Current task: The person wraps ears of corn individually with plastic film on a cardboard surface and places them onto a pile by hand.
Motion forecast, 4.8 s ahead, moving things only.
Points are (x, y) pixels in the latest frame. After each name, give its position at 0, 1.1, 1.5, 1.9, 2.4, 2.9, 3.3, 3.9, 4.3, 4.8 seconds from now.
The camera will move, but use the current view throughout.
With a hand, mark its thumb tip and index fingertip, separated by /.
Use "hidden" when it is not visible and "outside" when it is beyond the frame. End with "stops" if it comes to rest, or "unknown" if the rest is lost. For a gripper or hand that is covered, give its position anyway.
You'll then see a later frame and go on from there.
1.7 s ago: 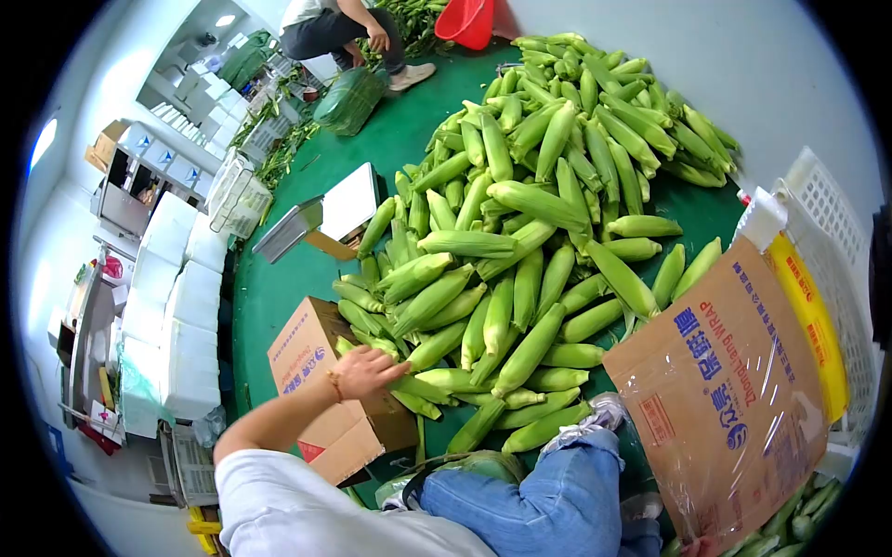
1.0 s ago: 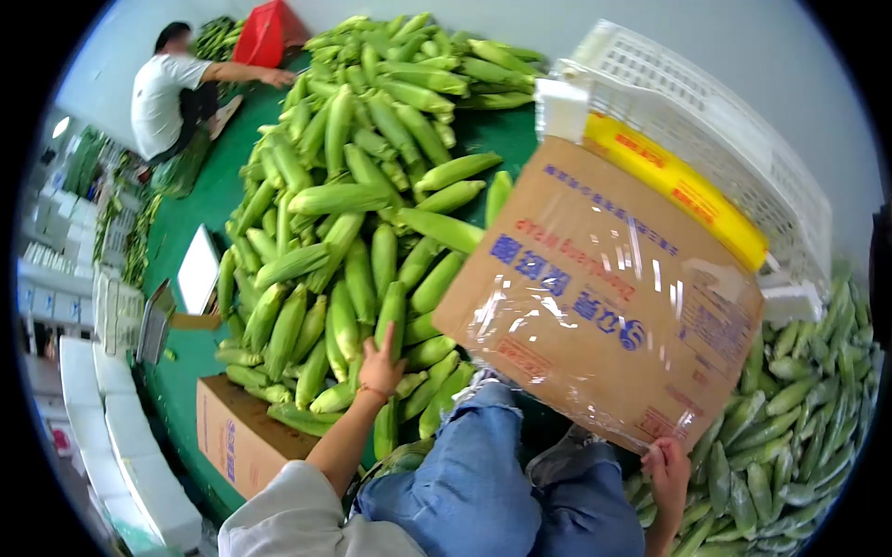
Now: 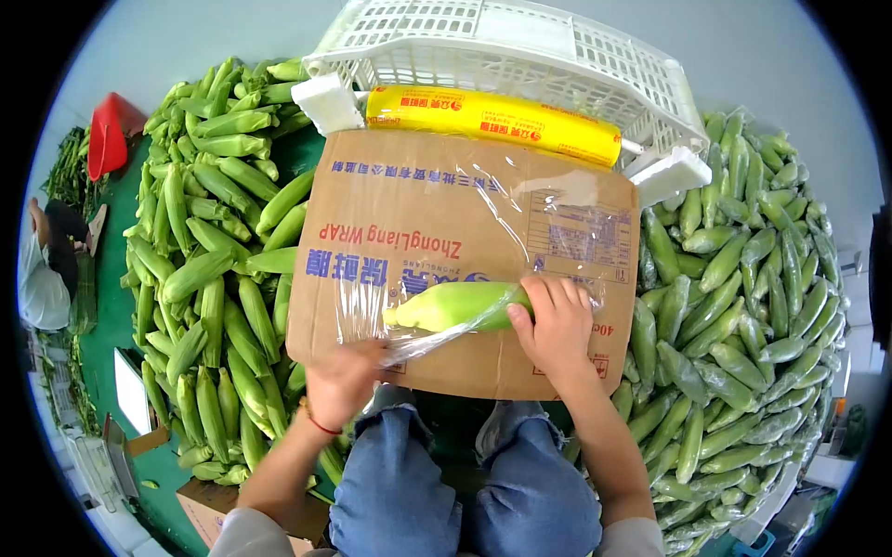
ear of corn in green husk: (471, 306) (457, 254) (499, 365) (421, 359) (408, 313) (456, 409) (555, 339) (688, 424) (712, 452) (711, 450)
left hand: (382, 370)/(379, 352) (475, 209)/(485, 165) (489, 281)/(500, 239) (352, 282)/(384, 215) (337, 247)/(349, 242) (472, 359)/(487, 401) (481, 427)/(497, 381) (462, 343)/(479, 312) (459, 338)/(474, 310) (462, 335)/(475, 312)
right hand: (508, 305)/(525, 281) (476, 288)/(481, 233) (521, 431)/(541, 370) (465, 401)/(490, 330) (472, 356)/(493, 292) (667, 355)/(663, 327) (493, 410)/(504, 341) (714, 432)/(705, 413) (688, 444)/(701, 458) (673, 449)/(685, 457)

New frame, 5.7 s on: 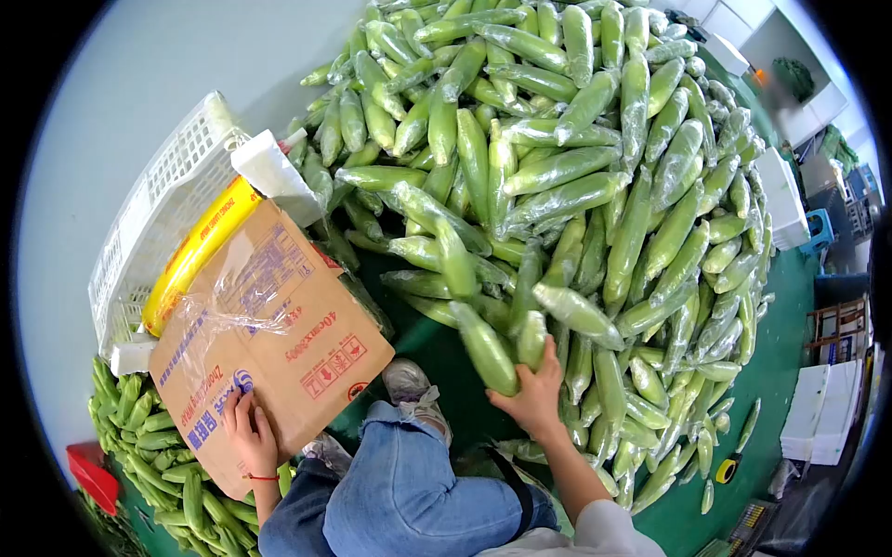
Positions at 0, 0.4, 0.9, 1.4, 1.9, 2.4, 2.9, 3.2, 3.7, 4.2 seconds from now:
film-wrapped ear of corn: (485, 348) (424, 355) (462, 355) (478, 291) (484, 294) hidden hidden hidden hidden hidden
film-wrapped ear of corn: (531, 341) (466, 339) (489, 346) hidden hidden hidden hidden hidden hidden hidden
left hand: (255, 414)/(247, 396) (254, 413)/(247, 396) (254, 414)/(247, 397) (254, 414)/(247, 397) (254, 414)/(247, 397) (257, 420)/(244, 405) (257, 423)/(242, 411) (252, 430)/(248, 419) (182, 383)/(178, 383) (233, 502)/(230, 503)
right hand: (495, 393)/(518, 369) (446, 392)/(461, 368) (455, 397)/(473, 368) (466, 332)/(481, 312) (490, 333)/(520, 308) (472, 334)/(503, 288) (504, 355)/(532, 315) (479, 330)/(489, 299) (263, 324)/(259, 320) (348, 375)/(351, 374)

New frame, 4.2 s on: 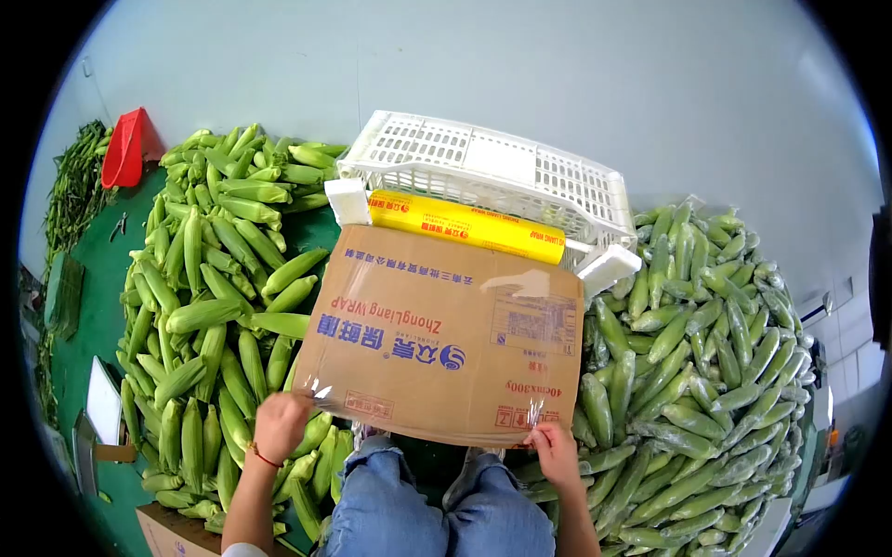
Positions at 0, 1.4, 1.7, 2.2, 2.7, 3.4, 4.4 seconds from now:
ear of corn in green husk: (180, 380) (180, 380) (185, 378) (300, 370) (434, 370) (437, 385) (445, 341)
left hand: (306, 405)/(307, 406) (299, 443)/(306, 418) (176, 392)/(169, 367) (275, 397)/(269, 346) (457, 395)/(475, 356) (423, 387)/(425, 345) (443, 315)/(450, 263)
right hand: (535, 434)/(533, 434) (537, 414)/(535, 414) (531, 413)/(537, 406) (530, 417)/(531, 416) (497, 381)/(502, 363) (474, 361)/(487, 366) (440, 362)/(451, 323)

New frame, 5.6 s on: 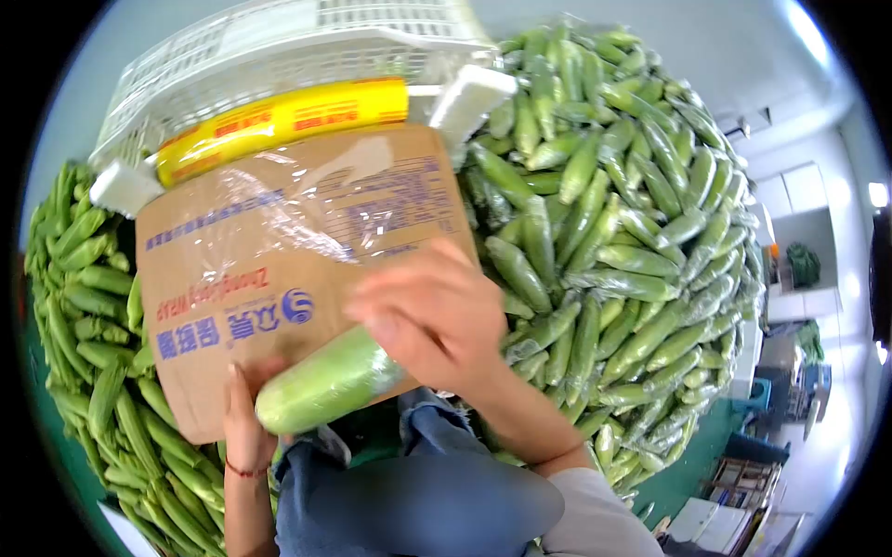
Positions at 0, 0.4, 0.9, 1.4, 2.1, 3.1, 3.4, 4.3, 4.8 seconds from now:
ear of corn in green husk: (341, 376) (431, 302) hidden hidden hidden hidden hidden hidden hidden
ear of corn in green husk: (136, 435) (136, 435) (136, 435) (136, 435) (174, 393) (286, 323) (273, 342) (377, 408) (278, 361)
left hand: (226, 361)/(272, 359) (372, 444)/(336, 350) (232, 315)/(214, 272) (222, 455)/(218, 450) (184, 452)/(149, 425) (278, 292)/(268, 286) (272, 306)/(239, 252) (306, 378)/(288, 336) (185, 345)/(202, 328)
right hand: (362, 358)/(364, 251) (511, 264)/(449, 216) (435, 285)/(435, 232) (439, 356)/(442, 357) (422, 366)/(425, 364) (307, 299)/(331, 285) (310, 354)/(296, 302) (390, 371)/(373, 360) (356, 343)/(349, 319)

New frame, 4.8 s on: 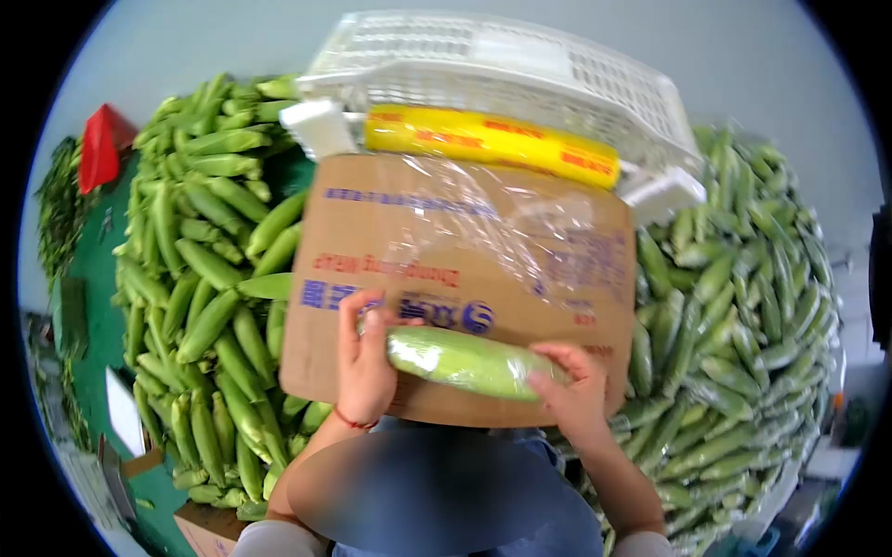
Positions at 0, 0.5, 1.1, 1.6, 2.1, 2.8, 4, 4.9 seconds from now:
ear of corn in green husk: (467, 362) (617, 364) hidden hidden hidden hidden hidden hidden
ear of corn in green husk: (209, 323) (209, 323) (209, 323) (209, 323) (214, 311) (507, 362) (459, 270) (463, 364)
left hand: (365, 309)/(386, 300) (531, 439)/(551, 367) (391, 286)/(392, 250) (316, 417)/(316, 412) (221, 346)/(200, 331) (481, 391)/(492, 351) (456, 236)/(466, 182) (424, 280)/(425, 270)
right hand: (535, 370)/(533, 347) (660, 357)/(644, 304) (588, 339)/(604, 307) (579, 401)/(578, 401) (568, 407)/(567, 407) (547, 361)/(552, 329) (474, 306)/(480, 254) (506, 392)/(463, 373)

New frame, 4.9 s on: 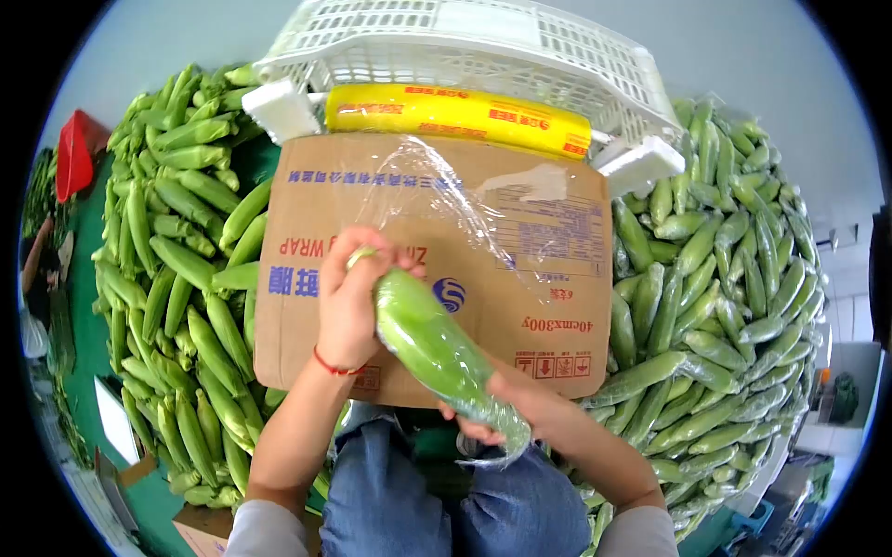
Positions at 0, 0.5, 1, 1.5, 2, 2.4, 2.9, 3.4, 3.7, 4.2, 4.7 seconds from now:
ear of corn in green husk: (432, 345) (541, 393) hidden hidden hidden hidden hidden hidden hidden hidden hidden
ear of corn in green husk: (223, 365) (223, 365) (223, 365) (223, 365) (202, 343) (189, 359) (451, 348) (431, 310) (436, 379) (425, 253) (511, 365)
left hand: (386, 258)/(386, 247) (452, 407)/(463, 353) (450, 352)/(475, 303) (307, 312)/(304, 305) (236, 359)/(195, 340) (197, 389)/(200, 359) (420, 375)/(448, 321) (380, 246)/(377, 245) (443, 398)/(420, 333) (425, 214)/(428, 173) (462, 298)/(479, 242)
right hand: (478, 373)/(435, 354) (651, 317)/(635, 259) (664, 379)/(695, 367) (565, 315)/(567, 321) (533, 401)/(535, 401) (529, 403)/(533, 402) (518, 398)/(536, 355) (466, 327)/(491, 285) (460, 361)/(486, 334) (448, 289)/(450, 232) (519, 365)/(479, 374)

